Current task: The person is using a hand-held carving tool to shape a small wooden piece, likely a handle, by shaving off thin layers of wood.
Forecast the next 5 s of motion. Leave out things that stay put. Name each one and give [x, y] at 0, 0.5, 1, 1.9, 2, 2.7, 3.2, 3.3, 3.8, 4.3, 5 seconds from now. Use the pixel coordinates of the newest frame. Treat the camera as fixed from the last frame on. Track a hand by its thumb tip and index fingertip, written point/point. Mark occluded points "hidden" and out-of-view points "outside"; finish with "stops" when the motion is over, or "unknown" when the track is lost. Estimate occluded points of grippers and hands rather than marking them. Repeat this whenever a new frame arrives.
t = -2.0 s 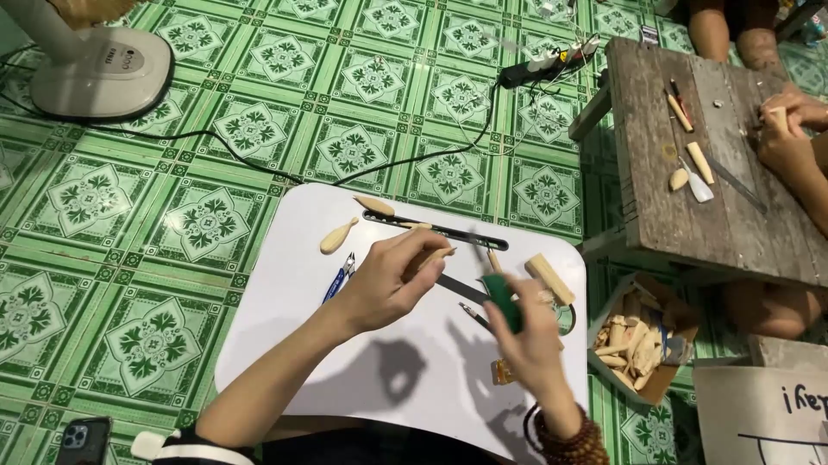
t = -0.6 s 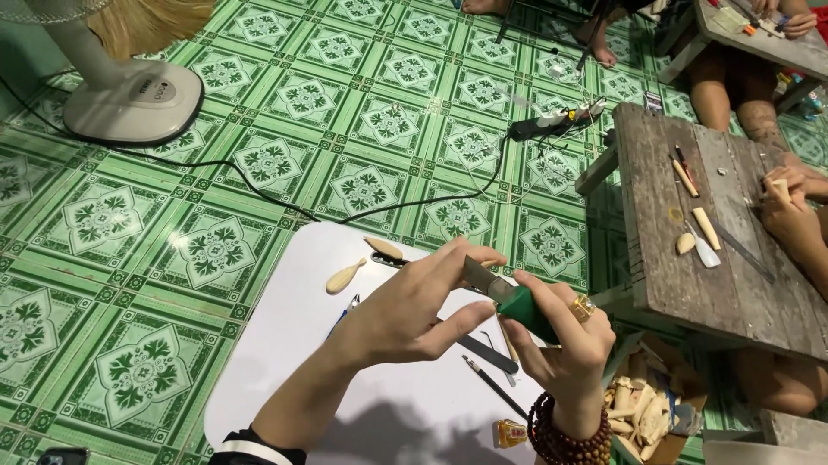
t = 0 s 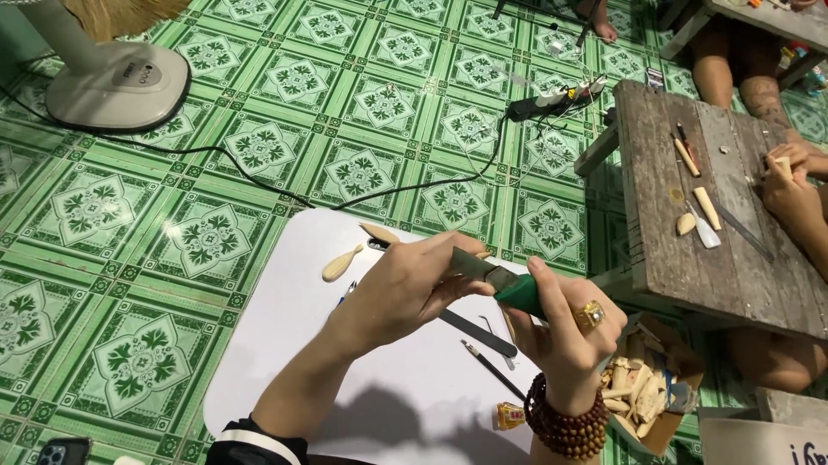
green-handled utility knife: [517, 291] [540, 284] [528, 282] [512, 284] [545, 276] [513, 287] [558, 279] [572, 282] [517, 288] [536, 287] [513, 296]
tapered wooden workpiece: [479, 256] hidden hidden hidden hidden hidden [477, 260] [467, 231] [470, 249] [472, 267] [486, 254]
left hand: [483, 291]/[478, 260] [471, 259]/[452, 278] [467, 254]/[480, 242] [480, 272]/[493, 245] [480, 267]/[486, 246] [488, 285]/[505, 242] [488, 276]/[490, 252] [476, 265]/[487, 220] [466, 280]/[503, 244] [484, 278]/[498, 245] [495, 297]/[511, 245]
right hand: [508, 306]/[535, 262] [525, 293]/[544, 258] [511, 293]/[533, 256] [499, 299]/[523, 257] [531, 285]/[558, 256] [498, 299]/[516, 258] [545, 286]/[570, 256] [552, 294]/[576, 255] [504, 304]/[523, 261] [529, 289]/[553, 258] [497, 309]/[513, 266]

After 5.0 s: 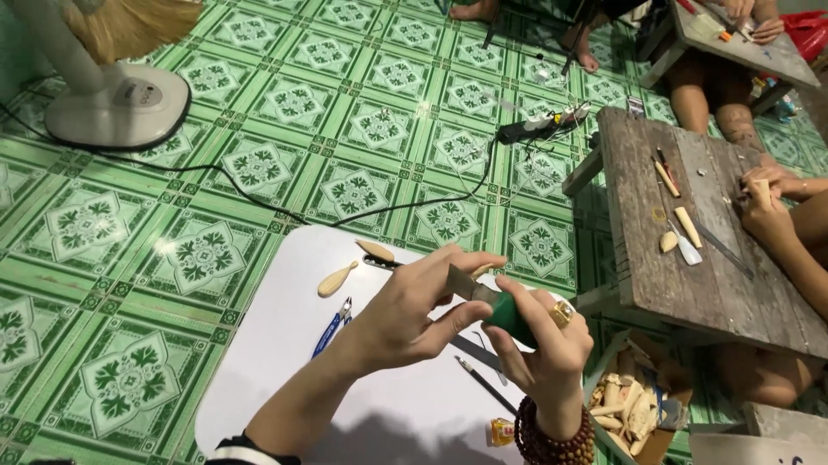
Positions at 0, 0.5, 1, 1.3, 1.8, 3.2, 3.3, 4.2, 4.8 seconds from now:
green-handled utility knife: [505, 311] [520, 300] [538, 302] [509, 307] [580, 282] [578, 295] [571, 296] [520, 304] [555, 297]
tapered wooden workpiece: [479, 270] [467, 280] [462, 265] [451, 279] [450, 292] [463, 272] [466, 267] [489, 266] [465, 270]
left hand: [488, 311]/[502, 262] [488, 298]/[483, 282] [467, 278]/[482, 256] [491, 311]/[472, 275] [487, 307]/[462, 292] [478, 286]/[480, 272] [478, 280]/[485, 263] [483, 290]/[495, 260] [479, 281]/[482, 265]
right hand: [490, 324]/[504, 282] [514, 304]/[539, 274] [523, 316]/[545, 275] [495, 324]/[510, 281] [566, 292]/[582, 264] [558, 303]/[584, 269] [552, 306]/[577, 270] [510, 316]/[531, 277] [540, 309]/[560, 274]

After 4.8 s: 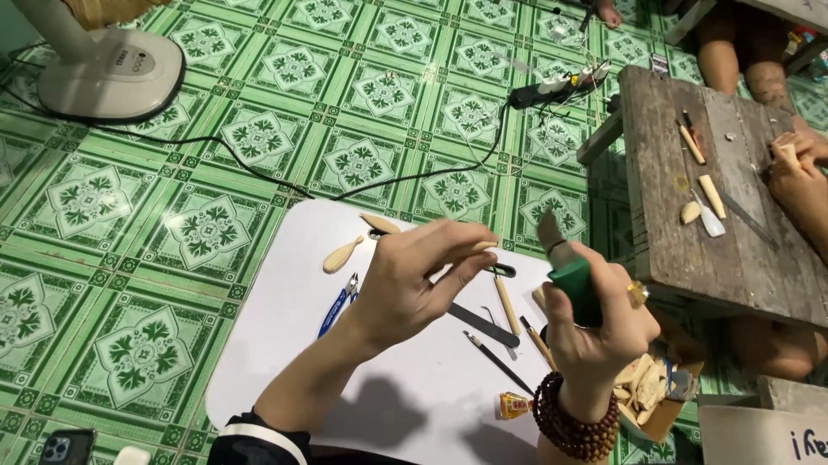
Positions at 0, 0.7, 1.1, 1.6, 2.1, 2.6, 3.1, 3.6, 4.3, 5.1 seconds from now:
green-handled utility knife: [571, 275] [522, 280] [577, 276] [519, 283] [564, 281] [520, 292] [611, 266] [567, 275] [526, 278] [531, 288]
tapered wooden workpiece: [474, 248] [492, 241] [474, 238] [492, 239] [456, 253] [474, 257] [461, 238] [472, 235] [497, 229] [503, 246]
left hand: [488, 260]/[493, 242] [499, 279]/[495, 239] [478, 249]/[495, 238] [499, 273]/[505, 235] [506, 295]/[467, 255] [502, 303]/[486, 272] [496, 258]/[486, 238] [490, 252]/[479, 221] [494, 268]/[517, 209] [506, 285]/[517, 231]
right hand: [554, 288]/[576, 250] [505, 292]/[533, 250] [561, 290]/[579, 252] [501, 295]/[529, 252] [554, 300]/[568, 256] [507, 309]/[518, 259] [596, 273]/[617, 238] [550, 287]/[556, 250] [505, 279]/[537, 245] [518, 302]/[545, 251]

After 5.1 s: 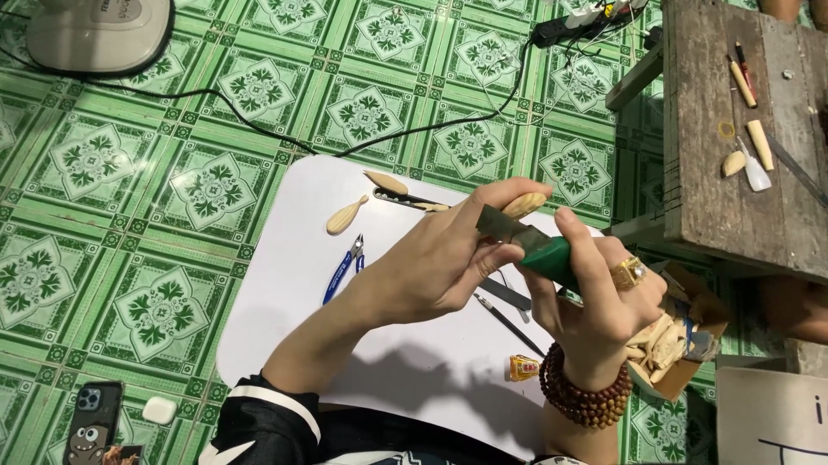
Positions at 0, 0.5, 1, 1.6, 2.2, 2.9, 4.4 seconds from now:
green-handled utility knife: [547, 256] [559, 249] [533, 248] [615, 242] [533, 253] stops
tapered wooden workpiece: [517, 208] [500, 199] [505, 194] [492, 202] [484, 210] [472, 219] [476, 215]
left hand: [519, 253]/[535, 190] [524, 250]/[537, 173] [508, 244]/[528, 171] [498, 220]/[511, 191] [517, 267]/[496, 231] [514, 271]/[467, 241] [506, 267]/[476, 222]
right hand: [532, 272]/[566, 212] [543, 264]/[573, 209] [515, 257]/[540, 210] [585, 247]/[614, 206] [516, 269]/[526, 217] [508, 266]/[534, 213] [510, 276]/[534, 214]

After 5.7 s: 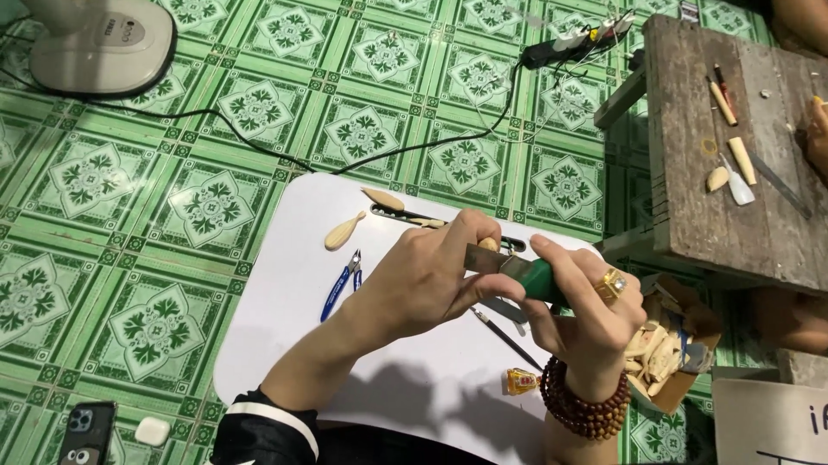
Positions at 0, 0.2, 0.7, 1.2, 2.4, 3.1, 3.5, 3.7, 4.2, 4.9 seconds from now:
green-handled utility knife: [536, 278] [536, 283] [564, 263] [598, 258] [541, 248] [519, 260] [530, 269] [525, 267] [528, 263] [514, 260]
tapered wooden workpiece: [486, 244] [487, 245] [498, 253] [483, 225] [478, 206] [499, 195] [513, 207] [507, 205] [515, 206] [497, 186]
left hand: [510, 291]/[490, 240] [510, 296]/[489, 239] [527, 286]/[507, 241] [485, 216]/[530, 208] [503, 216]/[508, 184] [503, 252]/[511, 156] [510, 266]/[517, 178] [511, 268]/[512, 173] [513, 254]/[525, 180] [504, 243]/[512, 152]
right hand: [530, 297]/[540, 239] [522, 301]/[533, 246] [544, 272]/[569, 230] [575, 265]/[592, 237] [518, 254]/[539, 223] [501, 268]/[518, 227] [514, 281]/[533, 233] [511, 281]/[525, 233] [508, 270]/[534, 229] [497, 267]/[517, 225]

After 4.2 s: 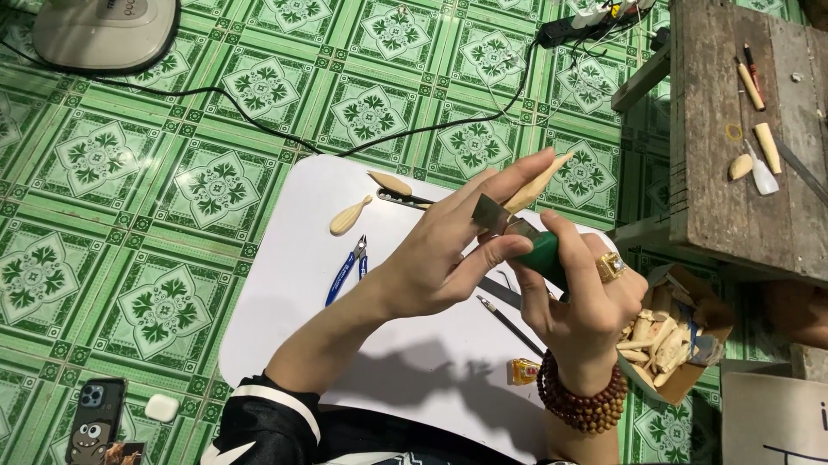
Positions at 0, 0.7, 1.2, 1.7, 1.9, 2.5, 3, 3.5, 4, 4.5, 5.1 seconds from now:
green-handled utility knife: [541, 251] [526, 246] [524, 254] [522, 252] [520, 248] [576, 233] [561, 238] [528, 256] [531, 249] [537, 242] [532, 247]
tapered wooden workpiece: [530, 189] [511, 168] [510, 179] [511, 183] [511, 180] [501, 206] [507, 201] [520, 183] [528, 187] [529, 174] [523, 174]
left hand: [525, 240]/[542, 160] [517, 229]/[529, 129] [506, 255]/[529, 139] [505, 252]/[529, 145] [507, 243]/[535, 158] [533, 240]/[537, 175] [506, 242]/[535, 165] [510, 257]/[520, 150] [520, 242]/[536, 152] [531, 239]/[543, 143] [515, 232]/[530, 143]
right hand: [519, 257]/[549, 214] [508, 254]/[531, 209] [506, 268]/[523, 214] [507, 266]/[524, 216] [507, 254]/[530, 210] [552, 235]/[590, 198] [537, 238]/[564, 202] [517, 274]/[529, 216] [509, 260]/[538, 211] [515, 253]/[540, 206] [511, 245]/[540, 209]

